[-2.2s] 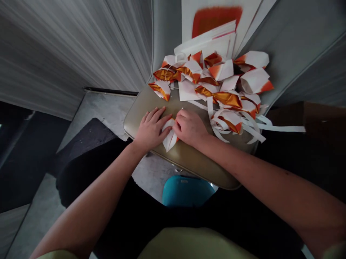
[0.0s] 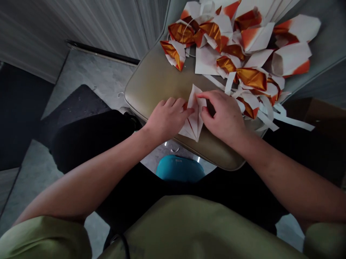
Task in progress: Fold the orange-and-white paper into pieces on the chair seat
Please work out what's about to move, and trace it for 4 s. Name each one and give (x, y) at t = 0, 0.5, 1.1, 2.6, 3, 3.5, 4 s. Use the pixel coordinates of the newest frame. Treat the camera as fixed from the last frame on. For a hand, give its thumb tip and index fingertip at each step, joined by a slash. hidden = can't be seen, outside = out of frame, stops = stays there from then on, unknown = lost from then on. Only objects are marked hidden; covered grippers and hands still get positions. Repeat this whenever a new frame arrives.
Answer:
left hand: (185, 116)/(191, 112) (189, 122)/(193, 110) (189, 121)/(196, 110) (188, 119)/(194, 99) (188, 119)/(192, 106) stops
right hand: (204, 106)/(195, 96) (200, 108)/(196, 107) (199, 106)/(196, 103) (203, 103)/(196, 101) (200, 108)/(190, 107) (197, 110)/(192, 99) (205, 102)/(197, 97)

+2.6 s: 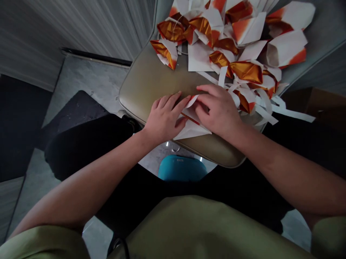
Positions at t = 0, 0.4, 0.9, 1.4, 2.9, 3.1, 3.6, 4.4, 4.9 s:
left hand: (185, 118)/(189, 98) (184, 118)/(188, 105) (185, 118)/(189, 103) (183, 118)/(189, 105) (185, 118)/(188, 106) (185, 119)/(191, 104) (186, 119)/(192, 105) (180, 122)/(182, 110) (180, 120)/(183, 109)
right hand: (198, 101)/(191, 100) (195, 106)/(186, 106) (193, 109)/(187, 98) (200, 100)/(191, 96) (190, 111)/(187, 99) (189, 113)/(187, 98) (192, 114)/(195, 97) stops

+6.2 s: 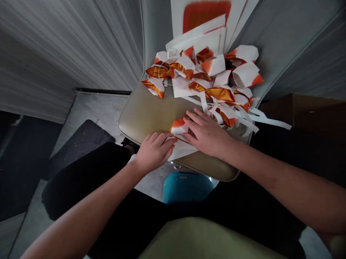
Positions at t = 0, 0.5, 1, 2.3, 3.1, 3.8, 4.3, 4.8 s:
left hand: (173, 146)/(176, 141) (170, 155)/(174, 149) (167, 143)/(163, 135) (164, 133)/(164, 127) (170, 135)/(166, 128) (168, 134)/(168, 129) (167, 135)/(170, 132) (168, 140)/(168, 138)
right hand: (183, 133)/(183, 119) (183, 137)/(177, 130) (183, 136)/(182, 130) (180, 127)/(173, 121) (175, 128)/(172, 127) (174, 128)/(175, 128) (175, 129)/(174, 130) (174, 135)/(173, 134)

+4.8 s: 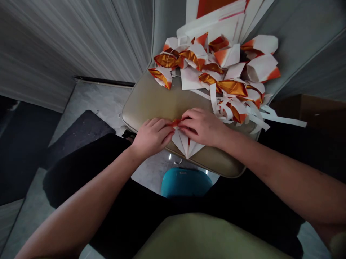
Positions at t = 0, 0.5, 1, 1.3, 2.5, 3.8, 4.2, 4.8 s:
orange-and-white folded paper with gold center: (185, 138) (186, 137) (189, 137) (190, 137) (192, 141) (193, 139) (192, 139) (195, 138)
left hand: (174, 132)/(173, 131) (168, 135)/(169, 134) (177, 127)/(168, 128) (178, 127)/(177, 124) (197, 135)/(200, 121) (194, 130)/(202, 122) (197, 126)/(196, 124) (196, 124)/(197, 122)
right hand: (180, 128)/(179, 127) (185, 130)/(183, 131) (195, 121)/(185, 119) (209, 128)/(202, 119) (199, 136)/(196, 127) (202, 133)/(200, 125) (199, 137)/(198, 121) (211, 125)/(202, 124)

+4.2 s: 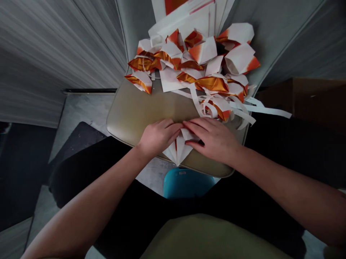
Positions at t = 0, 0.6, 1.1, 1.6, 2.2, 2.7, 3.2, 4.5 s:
right hand: (186, 140)/(182, 123) (195, 127)/(187, 126) (187, 136)/(185, 129) (188, 132)/(183, 125) (188, 131)/(181, 123) (193, 126)/(191, 125) (195, 124)/(191, 122) (187, 125)/(187, 120)

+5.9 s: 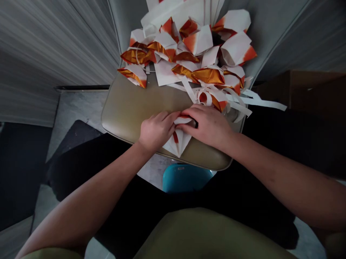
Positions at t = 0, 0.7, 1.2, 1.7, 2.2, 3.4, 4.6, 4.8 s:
orange-and-white folded paper with gold center: (179, 135) (178, 136) (178, 136) (179, 135) (178, 135) (175, 155) (170, 137) (172, 141)
left hand: (172, 121)/(178, 114) (179, 121)/(181, 116) (179, 122)/(179, 119) (179, 121)/(175, 122) (176, 131)/(177, 122) (162, 161)/(166, 155) (164, 149)/(167, 144) (171, 162)/(172, 151)
right hand: (177, 125)/(180, 117) (184, 120)/(180, 119) (181, 123)/(179, 118) (187, 119)/(183, 121) (182, 127)/(181, 124) (188, 166)/(180, 148) (180, 139)/(176, 130) (185, 134)/(173, 132)

